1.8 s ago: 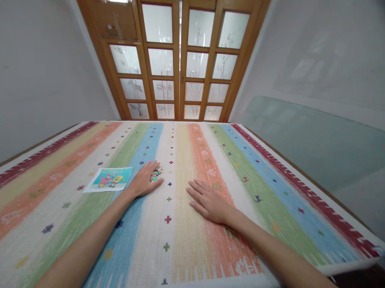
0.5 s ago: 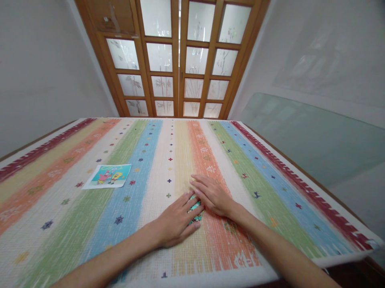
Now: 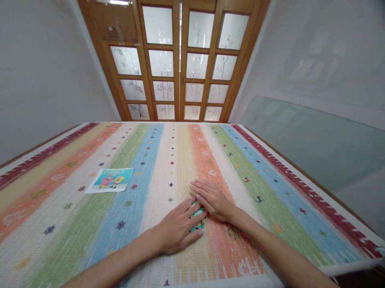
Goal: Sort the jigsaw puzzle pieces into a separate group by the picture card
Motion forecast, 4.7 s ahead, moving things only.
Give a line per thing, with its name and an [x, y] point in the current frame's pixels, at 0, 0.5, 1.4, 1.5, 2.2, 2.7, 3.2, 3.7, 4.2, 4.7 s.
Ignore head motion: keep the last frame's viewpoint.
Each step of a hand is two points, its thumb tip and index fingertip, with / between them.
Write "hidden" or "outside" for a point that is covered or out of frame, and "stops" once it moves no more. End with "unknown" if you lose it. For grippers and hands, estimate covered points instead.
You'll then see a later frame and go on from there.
pile of jigsaw puzzle pieces: [197, 219] [190, 220] [184, 225] [184, 225] [187, 229] stops
pale turquoise puzzle piece: hidden hidden hidden hidden [174, 209] [155, 179] stops
left hand: [203, 234]/[210, 213] [185, 216]/[190, 202] [171, 226]/[161, 222] [172, 226]/[161, 221] [175, 212]/[172, 213] [156, 183]/[156, 180] [177, 215]/[177, 219] [179, 222]/[177, 225] [174, 232]/[170, 230] [175, 232]/[175, 233]
right hand: [199, 197]/[189, 190] [200, 196]/[191, 189] [186, 245]/[173, 222] [186, 245]/[173, 225] [190, 229]/[183, 224] [194, 217]/[189, 216] [194, 215]/[191, 215] [192, 223]/[189, 220] [192, 227]/[185, 218] [190, 235]/[178, 223]

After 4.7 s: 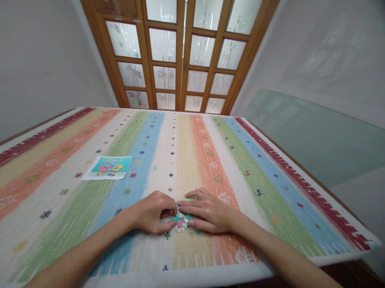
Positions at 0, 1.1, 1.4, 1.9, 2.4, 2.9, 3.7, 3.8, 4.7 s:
pale turquoise puzzle piece: [155, 167] hidden hidden hidden hidden hidden [145, 166] hidden hidden
turquoise patterned puzzle piece: [176, 211] [160, 172] [154, 168] [156, 167] [157, 166] [157, 166] [157, 166] [157, 166] [152, 165]
left hand: [174, 221]/[174, 222] [158, 172]/[159, 174] [166, 185]/[164, 174] [166, 181]/[162, 168] [160, 176]/[153, 165] [157, 172]/[149, 169] [158, 172]/[152, 167] [160, 174]/[156, 167] [163, 177]/[159, 170]

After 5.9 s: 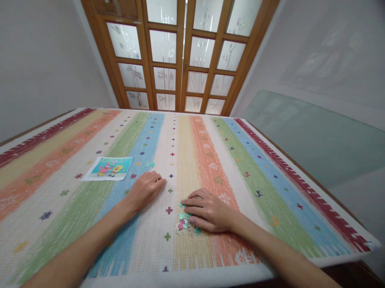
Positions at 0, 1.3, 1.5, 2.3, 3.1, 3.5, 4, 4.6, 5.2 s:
white and turquoise puzzle piece: [165, 182] hidden hidden [162, 170] [158, 166] stops
bright turquoise puzzle piece: hidden hidden hidden hidden hidden [181, 216] [170, 186] [167, 174] [167, 169]
left hand: [162, 183]/[163, 187] [162, 181]/[159, 178] [161, 179]/[159, 175] [166, 185]/[167, 185] [175, 225]/[176, 222] [178, 220]/[176, 220] [166, 188]/[164, 194] [169, 188]/[166, 179] [171, 184]/[168, 176]
right hand: [189, 220]/[183, 215] [189, 220]/[183, 213] [189, 221]/[183, 214] [190, 220]/[184, 215] [192, 238]/[190, 231] [189, 225]/[190, 223] [187, 227]/[190, 225] stops

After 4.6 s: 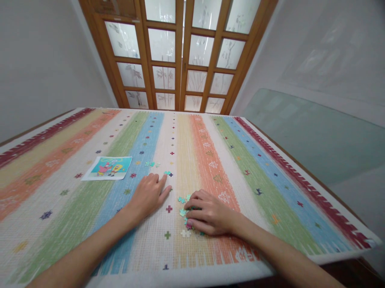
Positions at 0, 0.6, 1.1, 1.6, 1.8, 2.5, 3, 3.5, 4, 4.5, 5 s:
bright turquoise puzzle piece: [167, 173] [167, 168] [166, 167] [164, 165] stops
turquoise puzzle piece with pale markings: hidden hidden hidden hidden hidden hidden hidden [177, 210] [171, 187] [171, 183] [171, 179]
left hand: [169, 187]/[166, 178] [171, 182]/[167, 175] [174, 185]/[169, 174] [175, 183]/[168, 170] [174, 182]/[167, 169] [171, 179]/[163, 168] [183, 214]/[185, 216] [180, 211]/[171, 214] [170, 186]/[168, 189] [171, 189]/[170, 190] [174, 191]/[171, 190]
right hand: [187, 226]/[188, 223] [187, 226]/[188, 223] [187, 226]/[188, 223] [187, 225]/[188, 223] [187, 226]/[189, 223] [187, 226]/[189, 223] [192, 213]/[184, 208] [190, 219]/[180, 200] [190, 220]/[181, 206] [190, 221]/[182, 212] [189, 222]/[182, 214]

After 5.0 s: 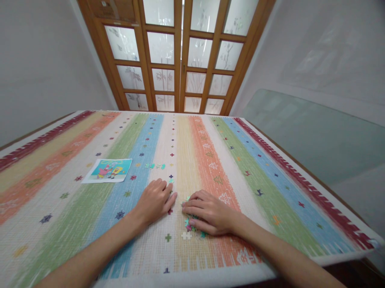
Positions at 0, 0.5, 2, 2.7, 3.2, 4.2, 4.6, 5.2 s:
turquoise puzzle piece with pale markings: [171, 181] [170, 171] [170, 167] stops
teal patterned puzzle piece: hidden hidden hidden hidden hidden hidden [186, 214] [151, 178]
left hand: [175, 193]/[171, 192] [173, 183]/[172, 176] [186, 241]/[181, 239] [177, 221]/[177, 225] [187, 226]/[191, 224] [187, 212]/[181, 210] [189, 220]/[186, 220] [148, 180]/[149, 185]
right hand: [190, 225]/[183, 217] [190, 225]/[186, 220] [193, 229]/[190, 225] [198, 222]/[197, 224] [200, 212]/[197, 217] [200, 207]/[198, 214] [202, 202]/[200, 208] [200, 203]/[199, 209]

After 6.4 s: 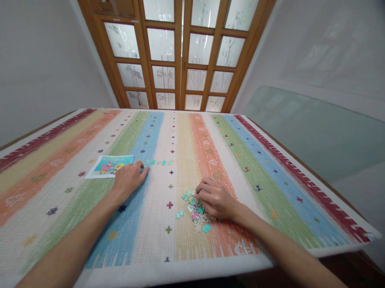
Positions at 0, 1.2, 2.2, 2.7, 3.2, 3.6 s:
light mint puzzle piece: [186, 197] [185, 196] [182, 188] [153, 169] stops
left hand: [147, 167]/[140, 169] [181, 201]/[183, 200] [182, 200]/[183, 194] [163, 180]/[156, 175] [160, 179]/[154, 172] [172, 190]/[175, 182]
right hand: [201, 196]/[201, 204] [199, 196]/[192, 198] [195, 199]/[187, 195] [194, 198]/[191, 197] stops

